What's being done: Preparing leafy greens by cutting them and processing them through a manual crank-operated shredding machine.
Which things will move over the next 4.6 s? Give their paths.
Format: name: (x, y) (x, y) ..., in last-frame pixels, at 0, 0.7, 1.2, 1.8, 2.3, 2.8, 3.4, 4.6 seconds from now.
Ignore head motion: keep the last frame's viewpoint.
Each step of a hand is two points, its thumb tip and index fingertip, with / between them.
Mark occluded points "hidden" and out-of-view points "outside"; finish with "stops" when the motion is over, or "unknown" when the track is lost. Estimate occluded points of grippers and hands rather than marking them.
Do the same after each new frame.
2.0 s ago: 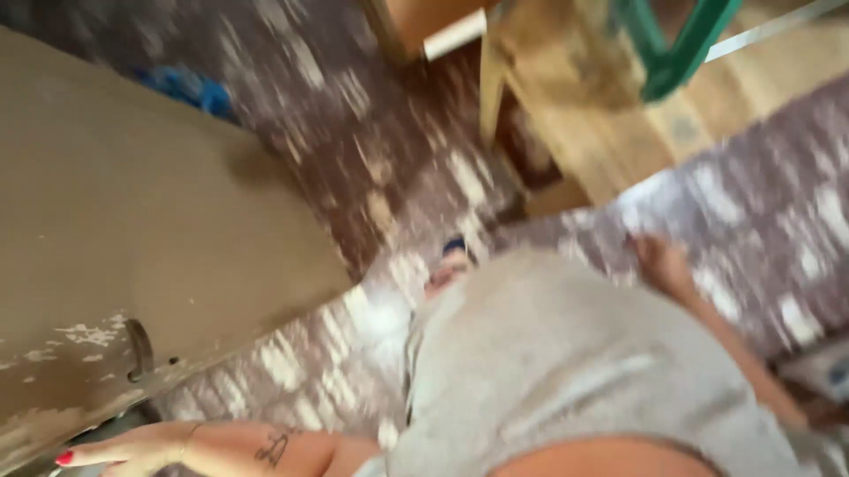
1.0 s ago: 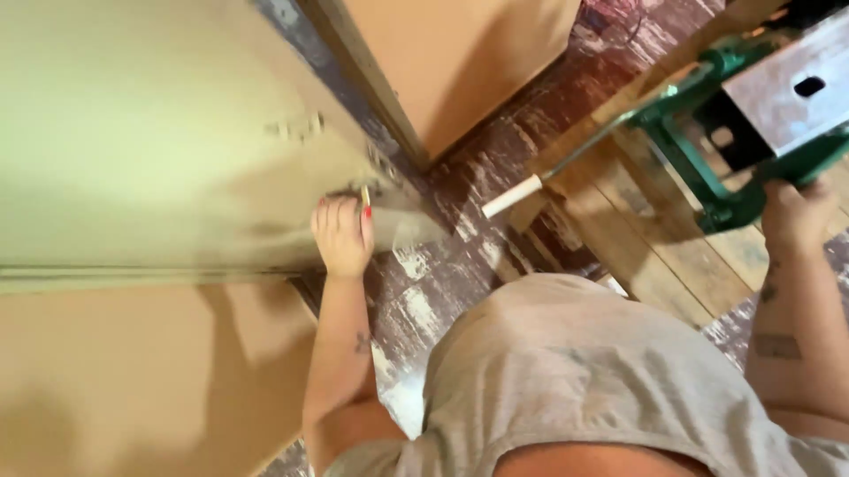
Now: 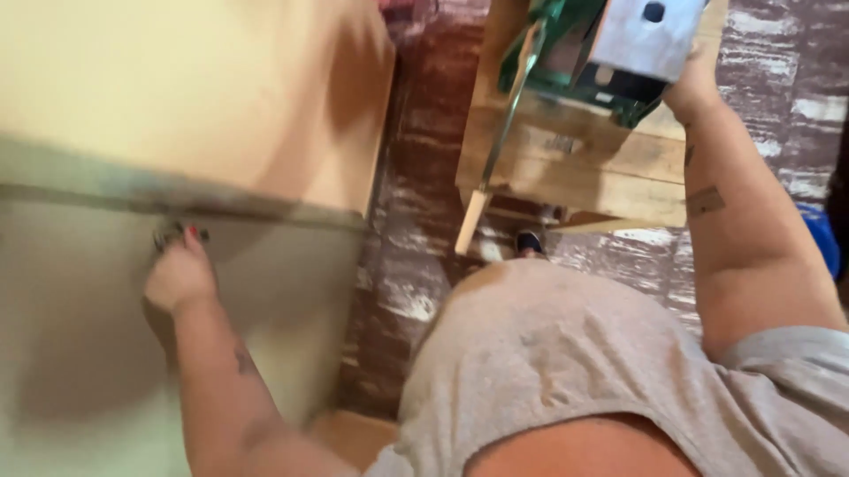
pale green door: (139, 338) (171, 367) stops
metal crank with white grip: (472, 217) (472, 217) (472, 217) (472, 217) (395, 157) (381, 164) (393, 155) (501, 215)
left hand: (188, 231)/(191, 260) (481, 244)/(461, 227) (156, 213)/(167, 249) (436, 225)/(426, 212) (396, 199)/(406, 178) (380, 210)/(384, 198) (411, 216)/(413, 202) (495, 234)/(478, 217)
right hand: (648, 78)/(653, 84) (666, 69)/(672, 73) unknown

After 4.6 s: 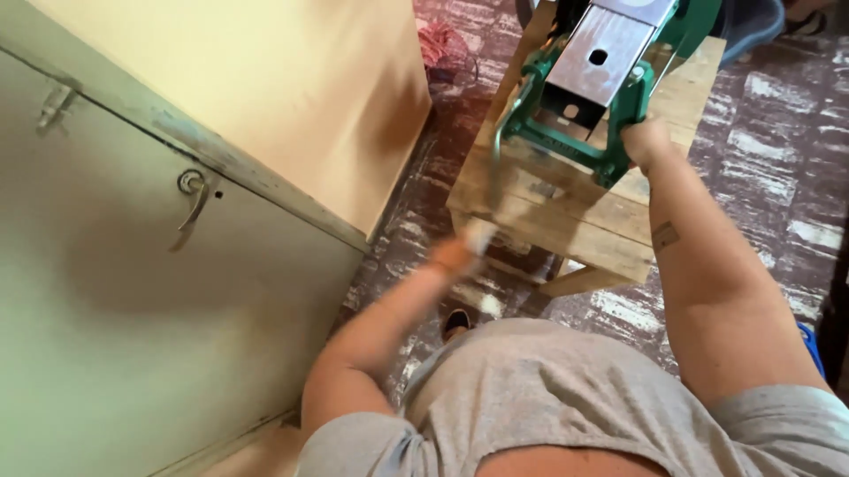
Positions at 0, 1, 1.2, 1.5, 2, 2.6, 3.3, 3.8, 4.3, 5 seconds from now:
metal crank with white grip: (480, 233) (403, 178) (482, 177) (378, 154) (380, 139) (526, 218) (395, 170) (382, 153) (375, 145) (535, 244)
left hand: (471, 247)/(459, 231) (410, 203)/(398, 199) (482, 225)/(477, 202) (387, 184)/(380, 175) (396, 173)/(389, 159) (518, 259)/(516, 252) (407, 203)/(402, 201) (398, 181)/(386, 167) (381, 193)/(375, 174) (530, 279)/(519, 238)

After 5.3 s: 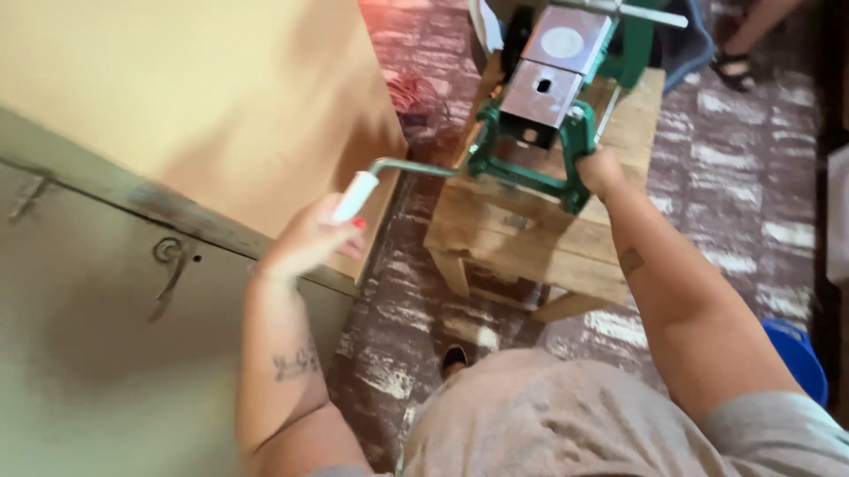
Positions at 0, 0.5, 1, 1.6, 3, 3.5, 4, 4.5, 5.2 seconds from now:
metal crank with white grip: (356, 195) (371, 207) (388, 207) (506, 279) (490, 256) (500, 273) (505, 286) (491, 285) (348, 203)
left hand: (368, 234)/(362, 213) (377, 245)/(373, 232) (393, 250)/(394, 226) (500, 315)/(481, 297) (480, 289)/(466, 277) (487, 303)/(481, 281) (493, 308)/(483, 282) (486, 309)/(475, 284) (351, 233)/(343, 220)

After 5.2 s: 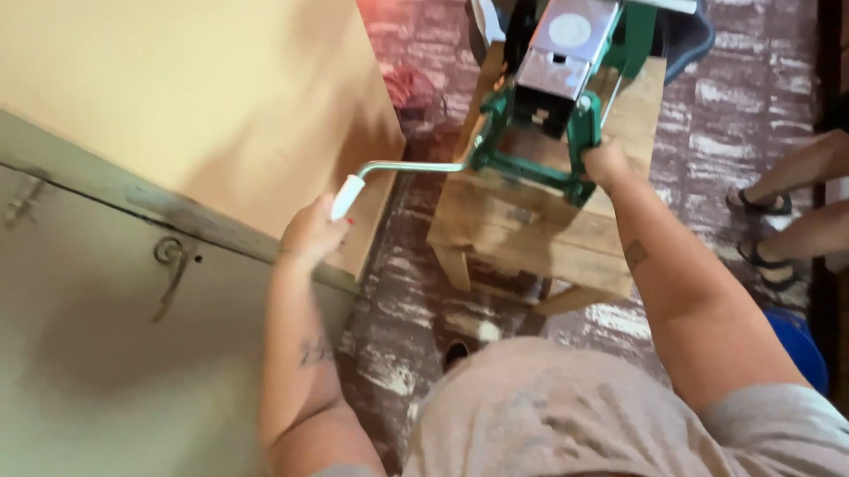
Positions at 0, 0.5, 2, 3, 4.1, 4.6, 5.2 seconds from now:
metal crank with white grip: (348, 195) (349, 194) (354, 190) (354, 189) (493, 251) (509, 260) (466, 267)
left hand: (352, 226)/(343, 213) (356, 226)/(350, 208) (359, 227)/(357, 209) (364, 228)/(361, 212) (485, 281)/(461, 259) (496, 290)/(491, 263) (469, 298)/(459, 272)
right hand: (585, 149)/(591, 144) (582, 152)/(587, 144) (580, 149)/(589, 141) (581, 147)/(587, 142) (577, 150)/(579, 141) (570, 152)/(573, 144) (582, 150)/(582, 142)

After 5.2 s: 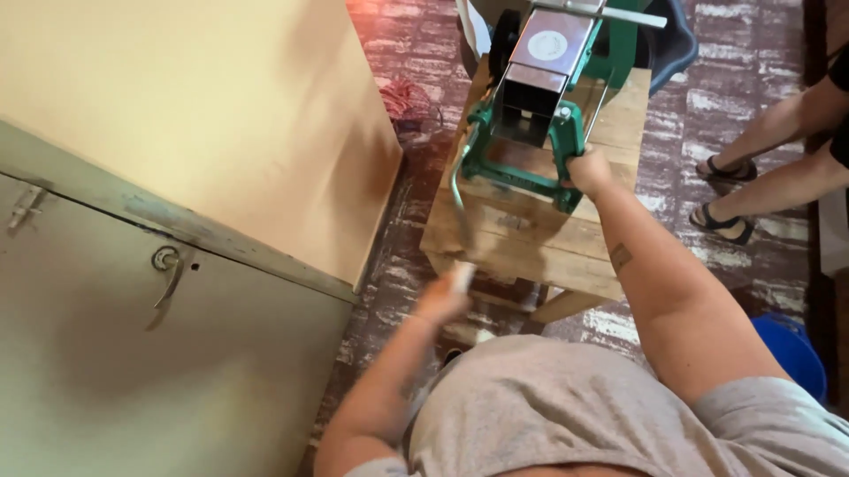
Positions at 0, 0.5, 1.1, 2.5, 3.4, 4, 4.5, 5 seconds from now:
metal crank with white grip: (462, 277) (470, 280) (407, 257) (474, 282) (495, 270) (455, 278) (433, 272) (401, 254)
left hand: (464, 307)/(455, 282) (470, 302)/(464, 280) (416, 282)/(412, 275) (469, 313)/(463, 283) (486, 302)/(477, 271) (455, 310)/(450, 290) (448, 292)/(428, 264) (414, 286)/(403, 277)

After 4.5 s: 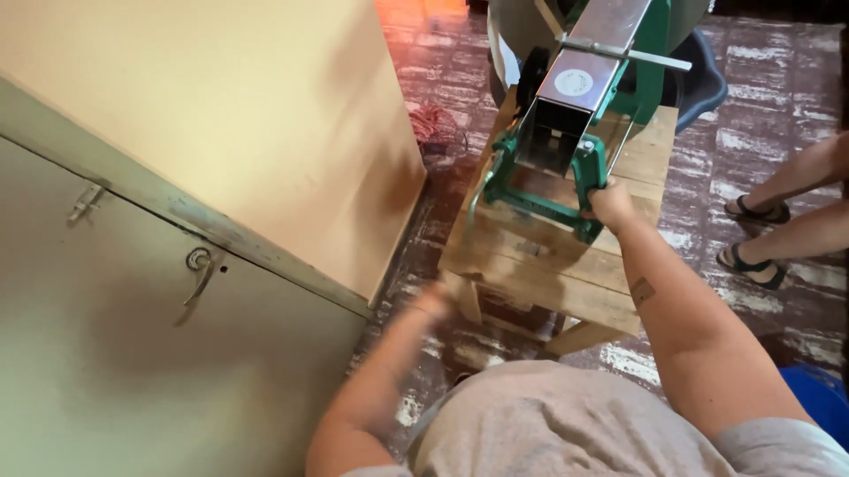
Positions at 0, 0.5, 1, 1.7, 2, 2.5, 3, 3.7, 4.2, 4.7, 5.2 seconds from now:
metal crank with white grip: (448, 286) (418, 267) (391, 242) (468, 256) (371, 227) (377, 234) (392, 247) (435, 237) (431, 237) (493, 277) (508, 287)
left hand: (462, 307)/(444, 278) (428, 299)/(419, 289) (398, 279)/(389, 261) (462, 295)/(458, 279) (385, 257)/(374, 243) (385, 270)/(375, 254) (399, 281)/(397, 269) (428, 275)/(430, 252) (424, 262)/(431, 244) (482, 306)/(482, 282) (494, 316)/(485, 285)

